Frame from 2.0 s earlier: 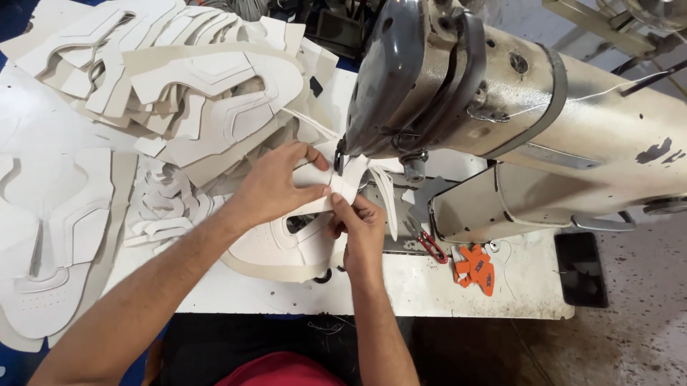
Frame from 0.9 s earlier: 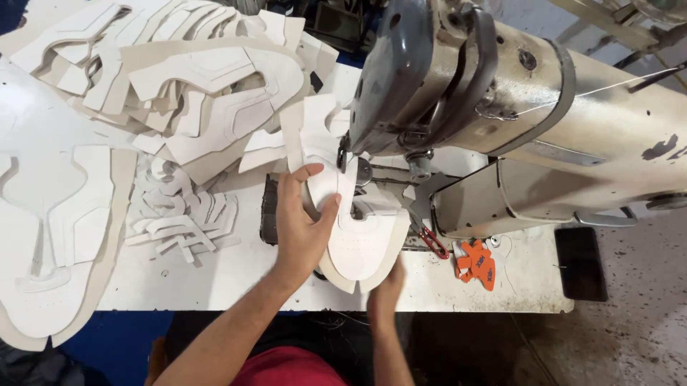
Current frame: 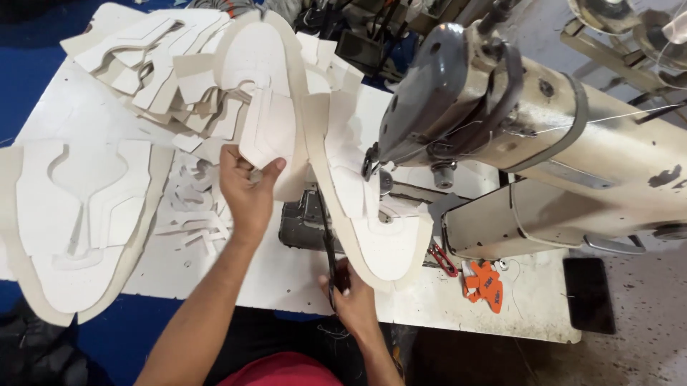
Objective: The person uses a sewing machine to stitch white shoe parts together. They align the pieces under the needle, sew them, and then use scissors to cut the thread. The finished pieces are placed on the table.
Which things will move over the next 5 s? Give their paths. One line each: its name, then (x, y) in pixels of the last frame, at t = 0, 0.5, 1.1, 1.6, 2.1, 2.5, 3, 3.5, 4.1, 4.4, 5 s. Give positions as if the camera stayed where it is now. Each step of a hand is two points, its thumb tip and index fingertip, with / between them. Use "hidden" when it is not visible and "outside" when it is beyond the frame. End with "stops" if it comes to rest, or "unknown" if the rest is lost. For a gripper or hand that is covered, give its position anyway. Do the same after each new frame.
white shoe upper: (367, 204) (367, 204) (367, 204) (365, 202) (374, 200) (374, 199) (371, 199) (372, 198) (372, 182) (376, 173) (340, 170)
white shoe upper: (252, 102) (237, 103) (201, 47) (202, 59) (202, 59) (202, 59) (202, 59) (202, 59) hidden hidden hidden
black scissors: (330, 252) (310, 230) (316, 244) (340, 230) stops
left hand: (284, 160)/(258, 151) (280, 164)/(255, 161) (222, 72)/(178, 34) (325, 180)/(300, 145) (362, 183)/(351, 157) (363, 188)/(351, 162) (360, 184)/(353, 155) (357, 197)/(351, 171) (358, 183)/(354, 154) (361, 176)/(355, 143) (338, 221)/(340, 194)
right hand: (320, 276)/(333, 278) (307, 256)/(327, 250) (318, 273)/(332, 265) (436, 252)/(431, 233) (402, 241)/(423, 218) (408, 234)/(429, 207) (403, 234)/(425, 208) (399, 236)/(419, 208) (396, 224)/(418, 195) (415, 209)/(432, 183) (537, 237)/(586, 221)

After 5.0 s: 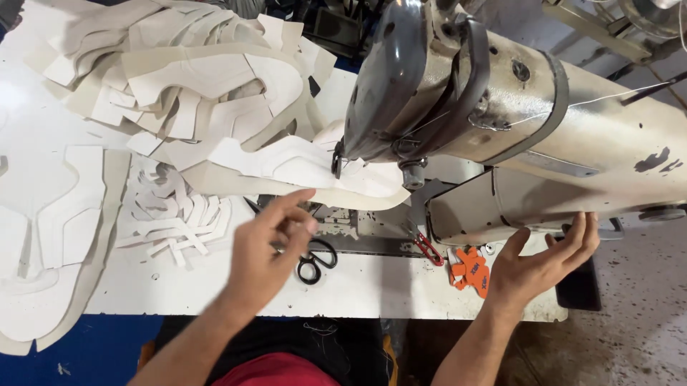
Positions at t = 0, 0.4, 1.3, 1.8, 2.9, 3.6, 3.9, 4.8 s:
white shoe upper: (311, 172) (327, 176) (327, 199) (327, 199) (327, 190) (330, 176) (330, 171) (329, 162)
left hand: (312, 227)/(312, 197) (288, 167)/(282, 141) (321, 229)/(322, 210) (320, 230)/(321, 204) (324, 181)/(323, 159) (324, 202)/(316, 173) (320, 179)/(319, 159) (270, 203)/(256, 175)
right hand: (526, 228)/(576, 211) (514, 233)/(566, 221) (369, 245)/(355, 237) (353, 239)/(348, 233) (355, 203)/(348, 204) (349, 197)/(365, 167) (350, 185)/(364, 165) (394, 183)/(388, 163)

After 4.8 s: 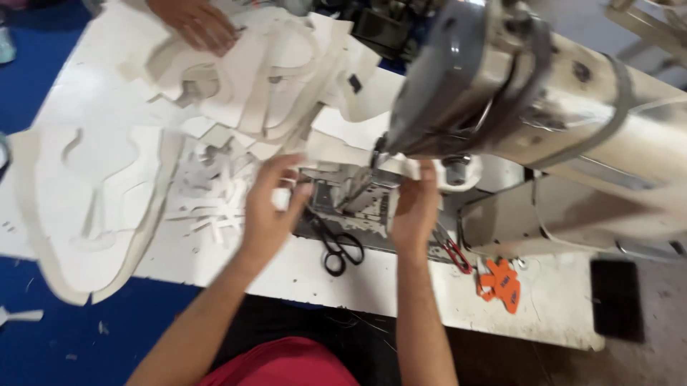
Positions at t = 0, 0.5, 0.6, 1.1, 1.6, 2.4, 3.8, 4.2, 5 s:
white shoe upper: (97, 209) (66, 209) (51, 210) (302, 272) (335, 247) (333, 254) stops
left hand: (302, 184)/(292, 155) (66, 221)/outside (43, 219)/outside (275, 261)/(268, 228) (242, 221)/(241, 206) (317, 245)/(313, 234) (319, 269)/(316, 255) (320, 267)/(318, 254) (324, 257)/(320, 242)
right hand: (426, 174)/(421, 154) (407, 183)/(419, 152) (399, 205)/(424, 167) (379, 285)/(392, 265) (347, 267)/(358, 243) (331, 272)/(339, 241) (332, 274)/(340, 237) (322, 280)/(341, 236) (326, 291)/(348, 246)

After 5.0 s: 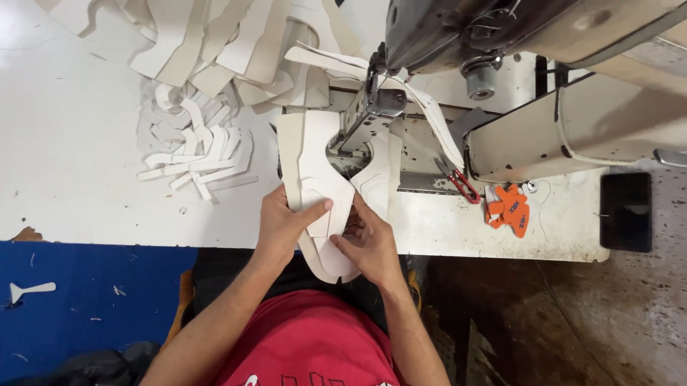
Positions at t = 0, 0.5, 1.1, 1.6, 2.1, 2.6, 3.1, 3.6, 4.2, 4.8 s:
white shoe upper: (376, 77) (376, 77) (376, 77) (376, 77) (376, 77) (376, 77) (376, 77) (376, 77) (376, 77) outside
white shoe upper: (338, 193) (337, 196) (355, 174) (343, 147) (338, 126) (332, 136) (332, 144) (373, 142) (382, 130) (382, 130)
black scissors: (342, 202) (342, 202) (342, 202) (342, 202) (342, 202) (342, 202) hidden hidden (326, 180) (350, 219)
curved white trim strip: (321, 195) (326, 207) (343, 183) (344, 130) (342, 106) hidden hidden hidden hidden hidden
left hand: (328, 203)/(323, 187) (322, 200)/(325, 196) (363, 172)/(356, 134) (369, 129)/(380, 101) (365, 99)/(374, 69) (367, 109)/(355, 59) (370, 103)/(360, 76) (372, 108)/(355, 71) (294, 72)/(278, 53) (277, 40)/outside
right hand: (333, 239)/(353, 190) (337, 243)/(359, 198) (357, 199)/(354, 198) (359, 153)/(350, 152) (355, 123)/(346, 123) (371, 121)/(363, 129) (387, 107)/(373, 137) (458, 153)/(440, 154) (343, 205)/(347, 194) (339, 231)/(341, 228)

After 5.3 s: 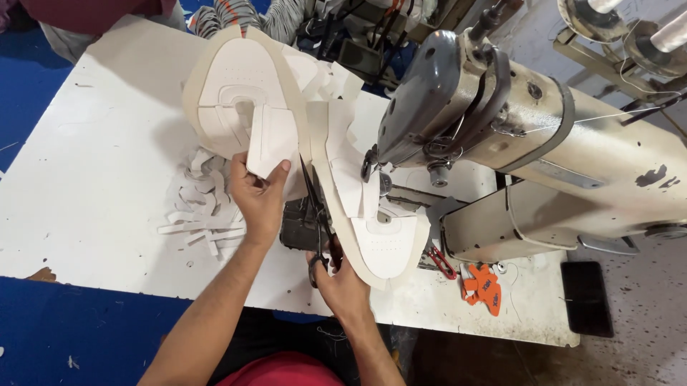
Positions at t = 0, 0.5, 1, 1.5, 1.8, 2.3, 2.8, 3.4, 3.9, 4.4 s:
white shoe upper: (245, 102) (255, 95) (255, 113) hidden hidden hidden hidden hidden hidden hidden
white shoe upper: (367, 204) (367, 204) (371, 208) (375, 203) (376, 198) (372, 200) (373, 187) (331, 175) (343, 181) (347, 181)
black scissors: (320, 227) (323, 248) (343, 250) stops
left hand: (285, 164)/(265, 156) (271, 130)/(238, 95) (365, 190)/(352, 160) (359, 190)/(350, 162) (361, 190)/(352, 159) (357, 203)/(352, 173) (360, 186)/(353, 152) (352, 213)/(338, 174) (326, 219)/(330, 208) (328, 160)/(321, 146)
right hand: (306, 256)/(323, 253) (322, 273)/(334, 265) (421, 239)/(425, 215) (397, 239)/(418, 213) (396, 236)/(421, 205) (385, 245)/(408, 213) (390, 227)/(413, 193) (548, 225)/(590, 221) (533, 242)/(577, 231) (517, 251)/(560, 233)

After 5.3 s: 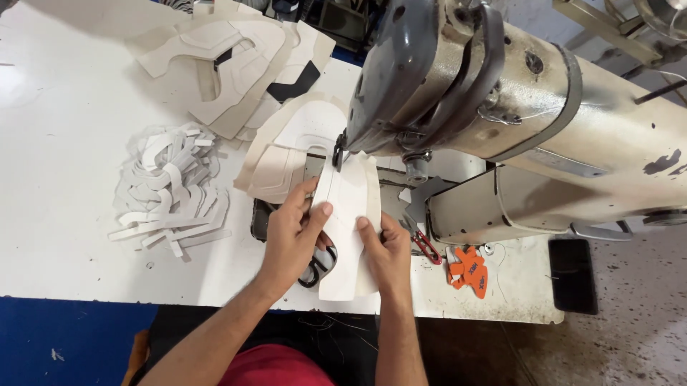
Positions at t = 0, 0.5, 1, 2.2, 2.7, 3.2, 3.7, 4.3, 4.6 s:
white shoe upper: (322, 188) (327, 175) (335, 166) (344, 159) (344, 154) (268, 76) (280, 146) (281, 142) (259, 94)
black scissors: (313, 257) (313, 257) (313, 257) (313, 257) (313, 257) (313, 257) (312, 249) (321, 249) (332, 256)
left hand: (329, 205)/(327, 183) (338, 177)/(333, 155) (338, 206)/(322, 173) (334, 131)/(342, 123) (338, 133)/(328, 123) (275, 114)/(271, 101) (272, 173)/(259, 160) (269, 170)/(260, 160) (252, 129)/(240, 123)
right hand: (361, 219)/(355, 217) (368, 195)/(360, 200) (361, 195)/(365, 192) (388, 201)/(400, 170) unknown

